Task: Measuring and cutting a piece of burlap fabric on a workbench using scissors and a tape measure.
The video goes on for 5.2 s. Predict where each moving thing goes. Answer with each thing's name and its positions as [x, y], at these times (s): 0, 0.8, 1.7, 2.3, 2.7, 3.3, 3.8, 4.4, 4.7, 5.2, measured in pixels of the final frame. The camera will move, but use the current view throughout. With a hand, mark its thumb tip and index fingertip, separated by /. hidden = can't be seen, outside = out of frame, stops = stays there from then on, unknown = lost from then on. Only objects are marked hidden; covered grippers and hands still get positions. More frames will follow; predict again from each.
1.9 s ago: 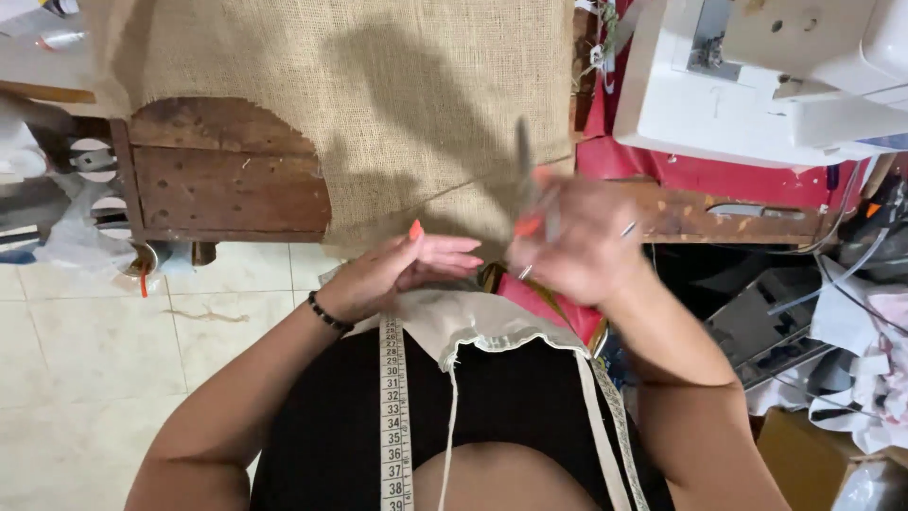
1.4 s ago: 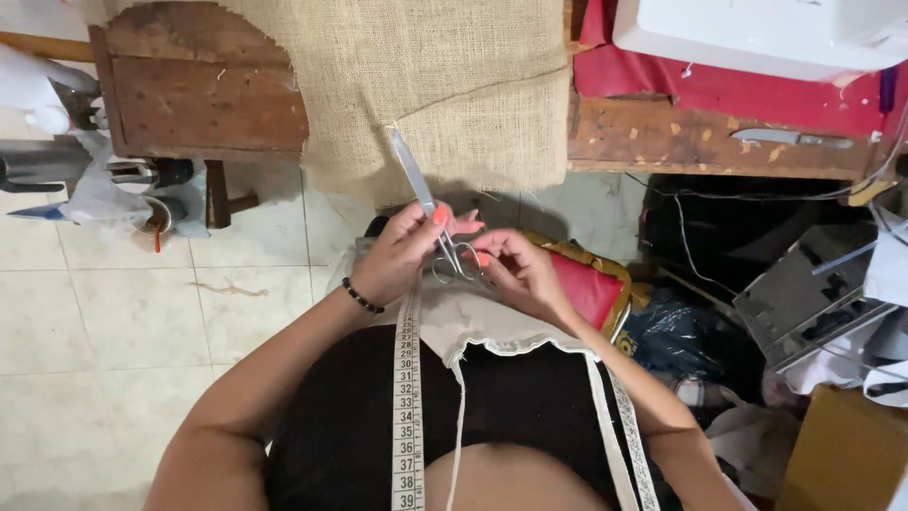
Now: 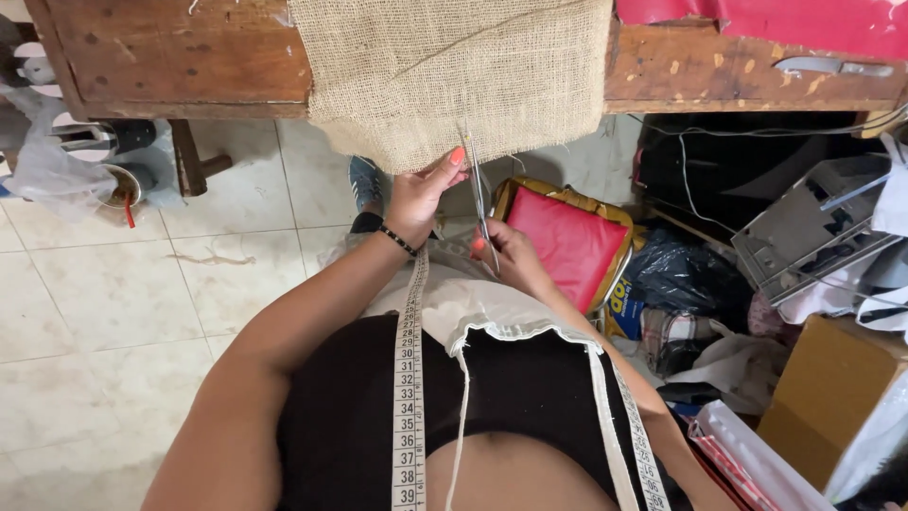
burlap fabric piece: [447, 43] [448, 55] stops
left hand: [461, 160]/[456, 160] [458, 167]/[452, 163] [458, 174]/[452, 166] [461, 161]/[451, 155] [457, 175]/[440, 151] [459, 174]/[433, 142] [461, 167]/[445, 143] [461, 166]/[446, 148] stops
right hand: [470, 240]/[472, 247] [463, 237]/[466, 246] [458, 240]/[465, 252] [462, 238]/[468, 250] [460, 222]/[466, 235] [459, 223]/[467, 235] [460, 223]/[468, 236] [461, 223]/[469, 235] [461, 223]/[468, 236] [459, 231]/[463, 238]

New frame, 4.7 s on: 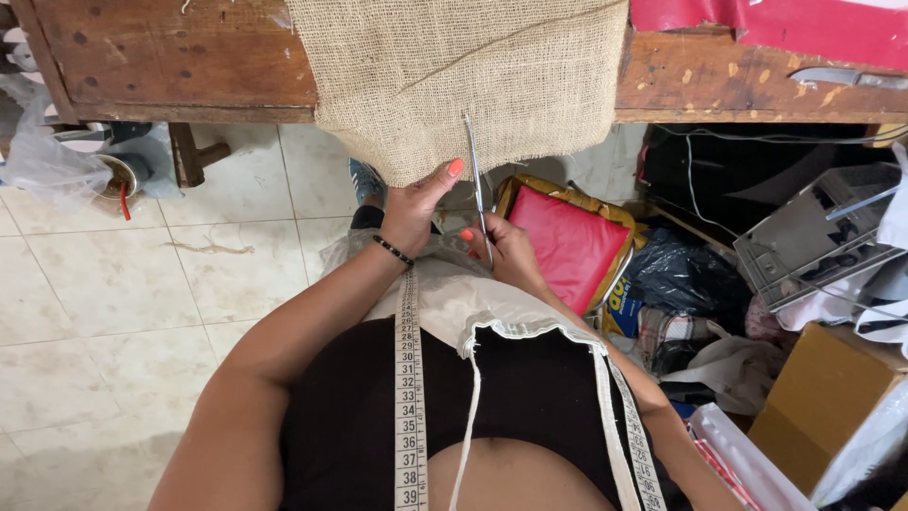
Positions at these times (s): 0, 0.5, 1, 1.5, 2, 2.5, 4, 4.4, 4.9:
steel scissors: [477, 185] [476, 190] [477, 194] [476, 179] [478, 186] [480, 184] [477, 156] [474, 132] [475, 127]
burlap fabric piece: [451, 50] [453, 52] [455, 51] [453, 48] [449, 33] [445, 23] [433, 9] outside outside
left hand: [465, 166]/[450, 150] [466, 165]/[453, 154] [457, 170]/[448, 171] [465, 169]/[455, 159] [460, 179]/[451, 163] [461, 178]/[447, 149] [461, 188]/[453, 165] stops
right hand: [462, 230]/[469, 243] [459, 238]/[464, 244] [462, 241]/[471, 242] [461, 223]/[467, 232] [462, 228]/[468, 240] [464, 227]/[469, 239] [460, 199]/[470, 218] [461, 175]/[469, 195] [459, 170]/[467, 192]

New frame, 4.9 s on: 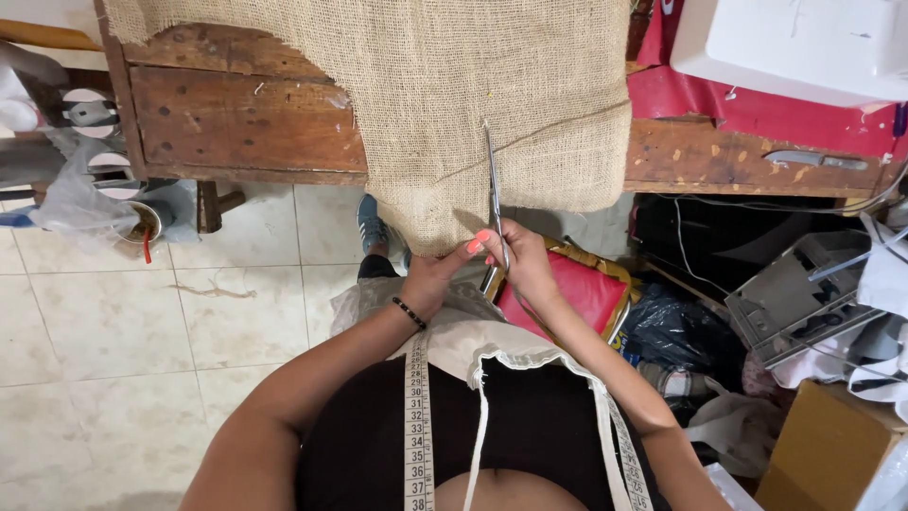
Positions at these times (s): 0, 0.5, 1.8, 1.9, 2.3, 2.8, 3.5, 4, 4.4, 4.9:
steel scissors: [494, 193] [491, 176] [492, 139] [506, 152] [557, 197] [509, 187] [485, 133] [484, 137] [485, 119] [485, 118]
burlap fabric piece: [461, 74] [453, 46] [448, 12] [445, 15] [443, 23] outside outside outside outside outside
left hand: [478, 246]/[467, 220] [482, 250]/[466, 220] [475, 252]/[464, 231] [469, 265]/[462, 247] [465, 201]/[483, 166] [467, 199]/[481, 180] [468, 186]/[478, 177] stops
right hand: [478, 230]/[484, 249] [481, 209]/[485, 232] [486, 168]/[488, 202] [503, 177]/[501, 210] [560, 237]/[558, 263] [506, 211]/[512, 243] [479, 171]/[485, 197] [478, 177]/[486, 200] [480, 156]/[486, 187] [479, 154]/[488, 183]

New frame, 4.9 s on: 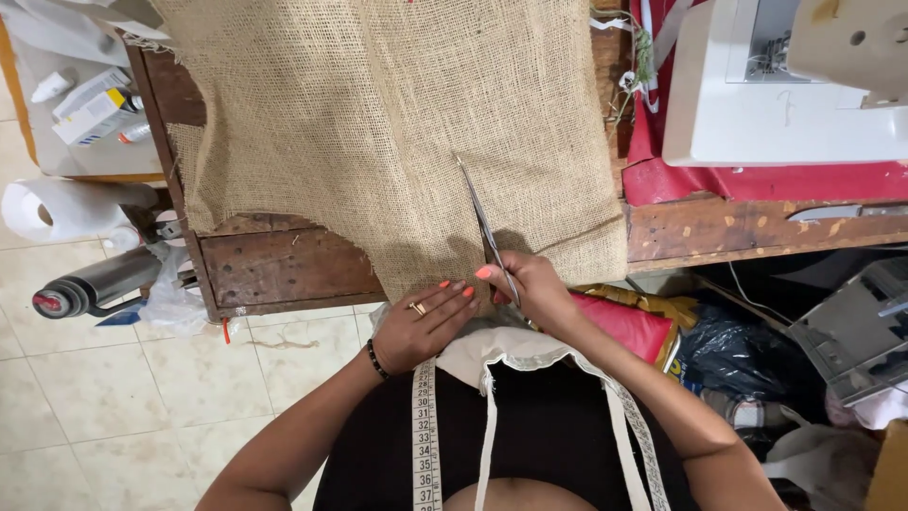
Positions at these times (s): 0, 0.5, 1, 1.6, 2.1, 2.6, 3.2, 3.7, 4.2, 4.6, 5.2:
steel scissors: [485, 231] [484, 231] [477, 211] [475, 199] [477, 188] [469, 162] [465, 140] [467, 143] [458, 113] [464, 111] [453, 89]
burlap fabric piece: [418, 111] [412, 109] [411, 105] [398, 97] [401, 97] [400, 94] [403, 95] [405, 97] [409, 105] [415, 116] [412, 115]
left hand: [467, 316]/[477, 306] [462, 317]/[475, 306] [460, 312]/[470, 305] [453, 316]/[467, 303] [456, 307]/[468, 301] [457, 299]/[469, 296] [457, 303]/[470, 297] [455, 308]/[471, 295] [453, 315]/[465, 303] [455, 330]/[464, 318] [456, 330]/[454, 330]
right hand: [482, 267]/[494, 286] [482, 261]/[493, 284] [474, 244]/[485, 267] [470, 239]/[477, 258] [474, 227]/[483, 248] [465, 204]/[475, 226] [461, 183]/[469, 205] [468, 185]/[480, 208] [456, 155]/[464, 179] [468, 159]/[463, 168] [454, 136]/[458, 154]

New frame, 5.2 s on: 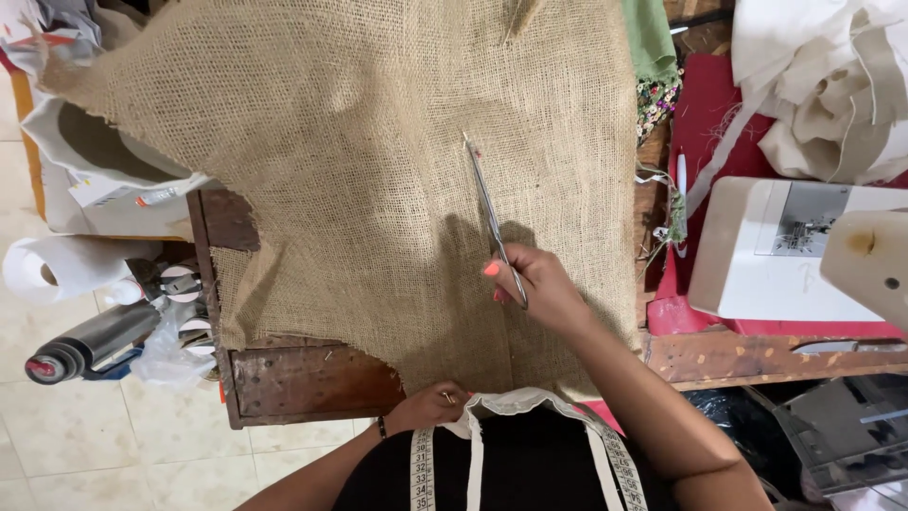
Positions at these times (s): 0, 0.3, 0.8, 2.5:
steel scissors: [492, 221] [487, 206] [489, 219] [631, 398]
burlap fabric piece: [433, 199] [428, 192] [425, 190] [483, 364]
left hand: [463, 417]/[461, 416] [461, 417]/[458, 414] [458, 409]/[464, 405] [438, 351]/[447, 336]
right hand: [490, 266]/[492, 282] [487, 254]/[494, 273] [489, 267]/[498, 287] [597, 431]/[610, 435]

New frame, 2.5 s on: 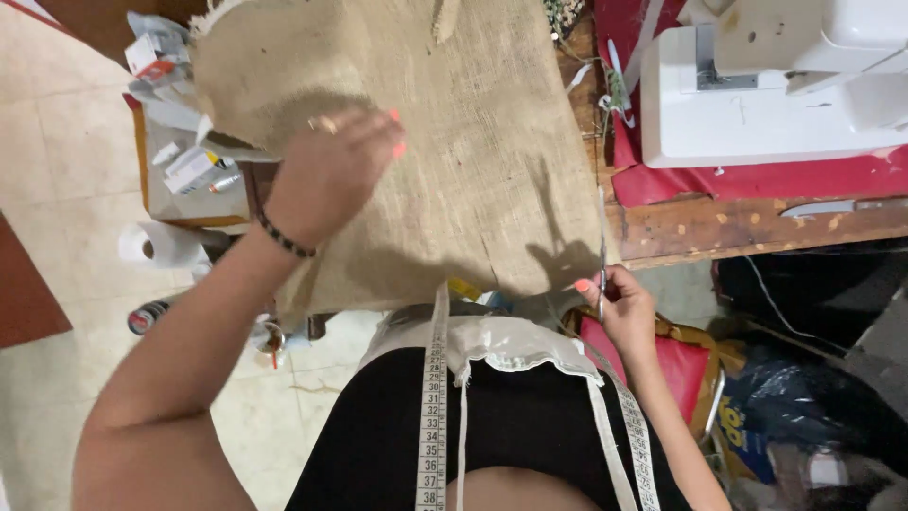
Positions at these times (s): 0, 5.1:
steel scissors: [603, 248] [471, 159]
burlap fabric piece: [433, 163] [393, 75]
left hand: [391, 141]/[401, 140] outside
right hand: [577, 284]/[592, 291] [464, 199]/[478, 214]

